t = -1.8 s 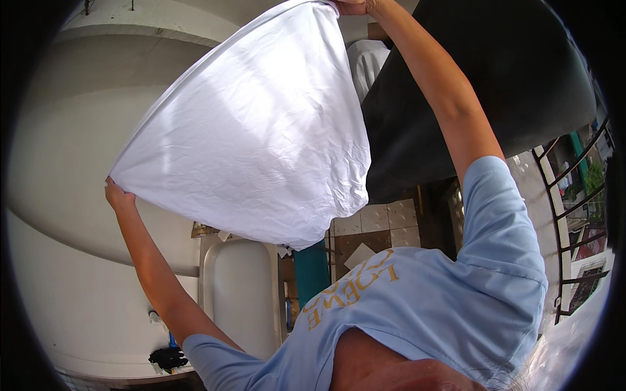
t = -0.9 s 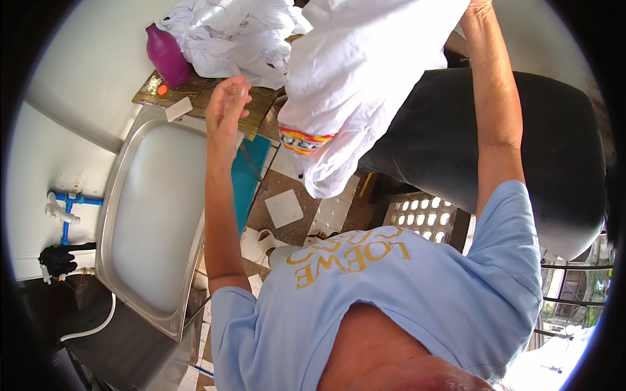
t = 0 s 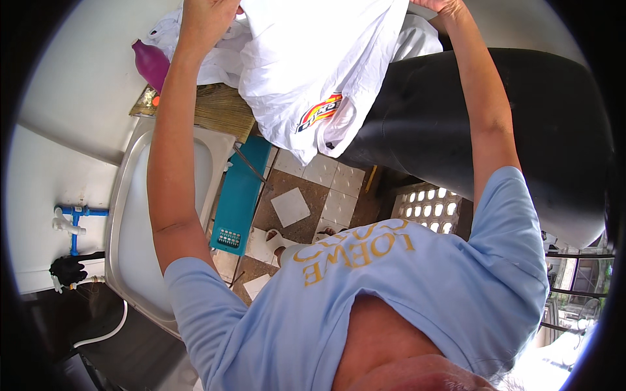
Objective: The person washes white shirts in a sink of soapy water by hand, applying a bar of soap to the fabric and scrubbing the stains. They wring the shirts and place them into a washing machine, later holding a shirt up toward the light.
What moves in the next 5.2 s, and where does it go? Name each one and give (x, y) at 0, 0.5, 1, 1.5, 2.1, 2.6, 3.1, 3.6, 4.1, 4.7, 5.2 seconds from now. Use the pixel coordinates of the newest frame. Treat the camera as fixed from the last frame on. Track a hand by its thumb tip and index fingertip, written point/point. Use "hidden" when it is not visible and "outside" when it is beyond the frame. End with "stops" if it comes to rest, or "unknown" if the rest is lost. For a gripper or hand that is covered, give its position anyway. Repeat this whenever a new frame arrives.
white T-shirt with logo and red tag: (318, 64) (310, 64) (339, 58) (310, 54) (269, 80) (251, 126) (247, 153) (246, 155) (286, 155) (283, 162) (258, 179)
left hand: outside outside (274, 65)/(262, 53) (201, 60)/(182, 40) (100, 74)/(116, 61) (76, 101)/(89, 82) (93, 118)/(101, 97) (112, 92)/(119, 81) (98, 141)/(107, 121) (95, 179)/(101, 165) (154, 134)/(161, 122)

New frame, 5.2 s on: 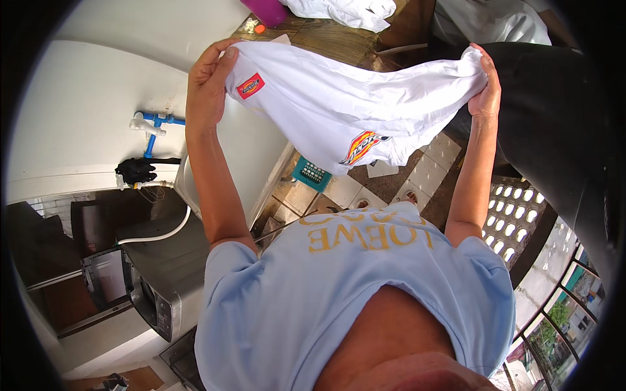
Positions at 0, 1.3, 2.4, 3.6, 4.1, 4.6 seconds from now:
white T-shirt with logo and red tag: (342, 108) (389, 47) (402, 50) (361, 63) (229, 136) (177, 143)
left hand: (237, 49)/(247, 39) outside (360, 3)/(372, 1) outside unknown
right hand: (484, 56)/(472, 45) outside outside (415, 23)/(380, 7) (121, 38)/(117, 50) (206, 119)/(198, 98)

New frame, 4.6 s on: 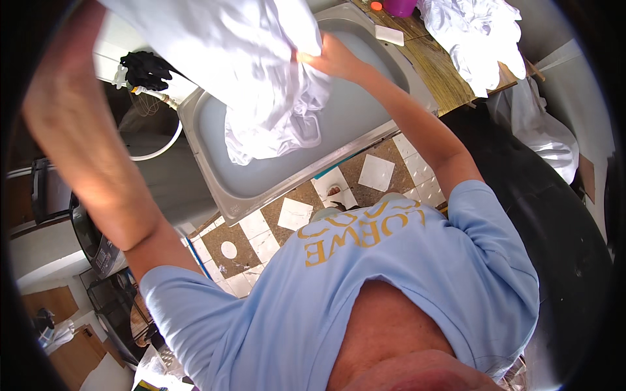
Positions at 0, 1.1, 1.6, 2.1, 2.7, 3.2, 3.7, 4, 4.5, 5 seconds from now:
white T-shirt with logo and red tag: (259, 73) (300, 108) (311, 96) (304, 101) (294, 106) (311, 110) (310, 106) (313, 110) (261, 104) (270, 116)
white bar of soap: (389, 35) (389, 35) (381, 35) (345, 31) (301, 48) (267, 84) (272, 73) (272, 79) (345, 66) (341, 69)
left hand: outside (272, 83)/(277, 79) (269, 87)/(277, 79) (273, 97)/(270, 82) (272, 95)/(269, 83) (258, 86)/(273, 71) (254, 85)/(275, 69) (255, 85)/(279, 72) (151, 101)/(170, 85) (212, 126)/(226, 117)
right hand: (294, 63)/(292, 30) (317, 66)/(310, 62) (377, 40)/(374, 23) (341, 30)/(334, 21) (297, 49)/(287, 44) (259, 85)/(257, 74) (260, 76)/(264, 67) (262, 81)/(266, 70) (333, 53)/(334, 54) (330, 59)/(331, 58)

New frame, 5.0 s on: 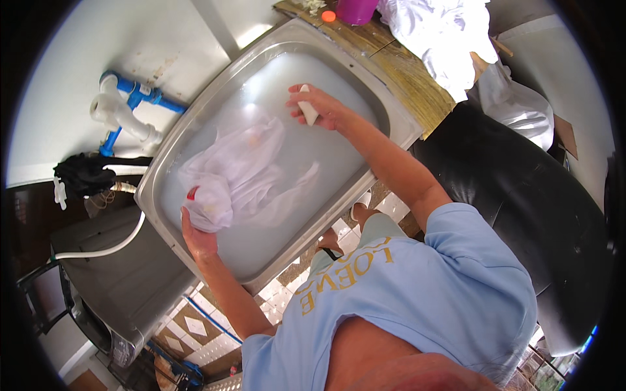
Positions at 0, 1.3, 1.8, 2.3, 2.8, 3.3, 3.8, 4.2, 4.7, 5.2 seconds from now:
white T-shirt with logo and red tag: (240, 176) (247, 164) stops
white bar of soap: (308, 105) (362, 54) stops
white T-shirt with large logo: (440, 34) (483, 19) (536, 114) (553, 223) (540, 304) (530, 258) (527, 291) (501, 301) (513, 296) (516, 275)
left hand: (180, 207)/(192, 189) (381, 76)/(377, 71) (484, 36)/outside (561, 103)/(554, 101) (548, 248)/(548, 235) unknown
right hand: (293, 95)/(293, 91) outside unknown

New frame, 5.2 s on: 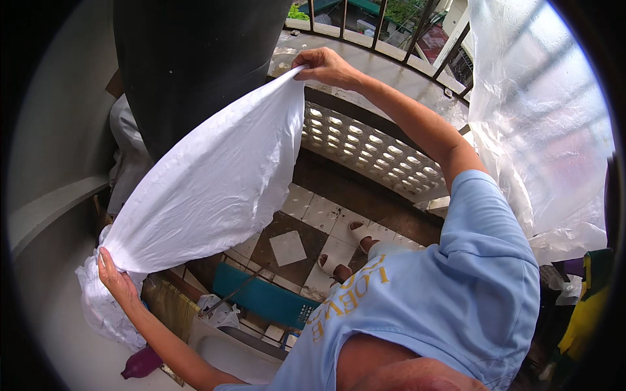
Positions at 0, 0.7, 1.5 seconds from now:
white T-shirt with large logo: (215, 186) (202, 179) (215, 232)
left hand: (99, 253)/(105, 245) (76, 224)/(82, 217) (42, 234)/(57, 237)
right hand: (294, 77)/(290, 70) (283, 46)/(288, 40) (291, 29)/(299, 25)

